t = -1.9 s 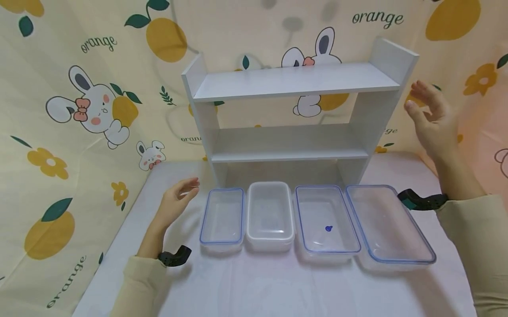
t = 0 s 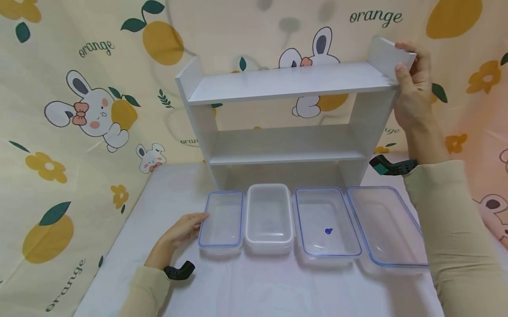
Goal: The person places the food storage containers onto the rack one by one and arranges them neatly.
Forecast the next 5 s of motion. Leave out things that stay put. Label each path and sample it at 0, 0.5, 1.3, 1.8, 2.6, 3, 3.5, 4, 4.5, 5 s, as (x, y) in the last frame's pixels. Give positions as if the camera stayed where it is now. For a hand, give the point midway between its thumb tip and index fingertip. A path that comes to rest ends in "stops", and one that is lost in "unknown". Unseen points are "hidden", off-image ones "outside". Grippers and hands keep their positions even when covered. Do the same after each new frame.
small clear container with blue-rimmed lid: (222, 222) (223, 221) (221, 213) (220, 208) (225, 197) (229, 194) (231, 186) (234, 179) (232, 169) (233, 160)
left hand: (214, 216) (215, 219) (210, 212) (209, 204) (212, 195) (215, 191) (216, 183) (217, 176) (216, 161) (214, 151)

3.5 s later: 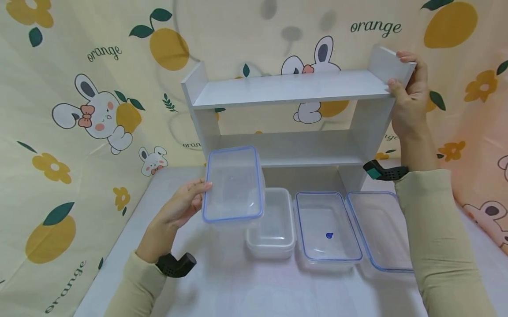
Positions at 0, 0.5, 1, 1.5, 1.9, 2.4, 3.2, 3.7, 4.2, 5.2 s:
small clear container with blue-rimmed lid: (234, 188) (237, 181) (236, 171) (236, 162) (237, 155) (237, 138) (231, 105) (236, 96) (239, 93) (243, 82)
left hand: (218, 185) (220, 178) (219, 164) (218, 153) (218, 141) (214, 123) (205, 93) (206, 85) (209, 81) (216, 77)

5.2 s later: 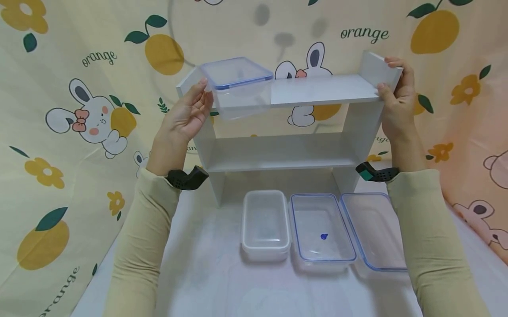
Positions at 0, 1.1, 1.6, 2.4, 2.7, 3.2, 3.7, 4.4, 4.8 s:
small clear container with blue-rimmed lid: (237, 86) (239, 84) (239, 84) (237, 81) (236, 81) (223, 81) (213, 82) stops
left hand: (210, 82) (206, 94) (225, 96) (263, 91) (256, 89) (238, 88) (225, 92) (236, 115) (243, 135)

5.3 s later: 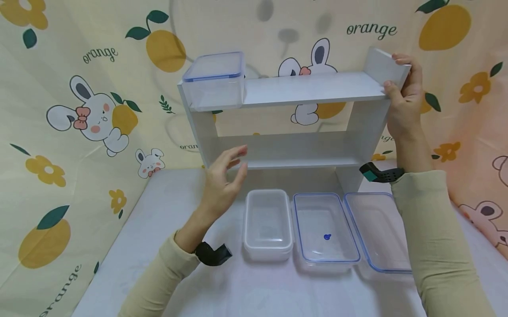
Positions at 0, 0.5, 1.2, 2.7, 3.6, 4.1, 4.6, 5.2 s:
left hand: (251, 156) (249, 179) (248, 200) (251, 216) (256, 220) (256, 220) (255, 218) (253, 213)

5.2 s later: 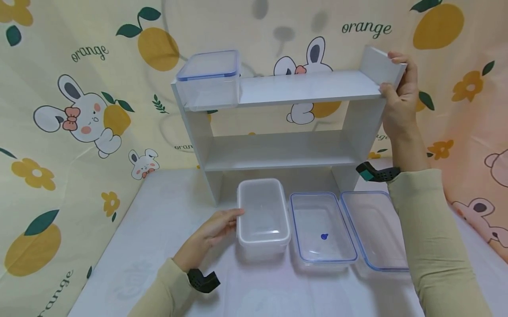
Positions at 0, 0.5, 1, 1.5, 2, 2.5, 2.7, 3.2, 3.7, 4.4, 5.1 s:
clear container with white-rimmed lid: (263, 216) (264, 213) (267, 209) (272, 206) (278, 203) (284, 196) (286, 191) (288, 186) (291, 180) (297, 168) (304, 158)
left hand: (249, 213) (250, 210) (251, 206) (256, 201) (260, 198) (264, 190) (265, 186) (267, 180) (267, 173) (270, 160) (273, 150)

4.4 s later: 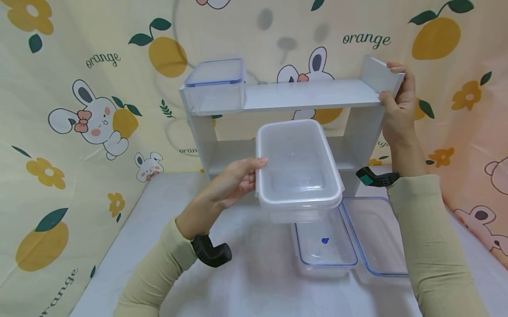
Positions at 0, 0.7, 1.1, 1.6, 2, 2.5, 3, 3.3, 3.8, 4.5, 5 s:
clear container with white-rimmed lid: (298, 171) (305, 161) (312, 155) (316, 146) (320, 136) (326, 120) (326, 106) (325, 101) (319, 93) stops
left hand: (272, 163) (276, 153) (281, 147) (282, 136) (283, 128) (286, 113) (289, 98) (290, 90) (285, 83) (286, 81) (284, 78)

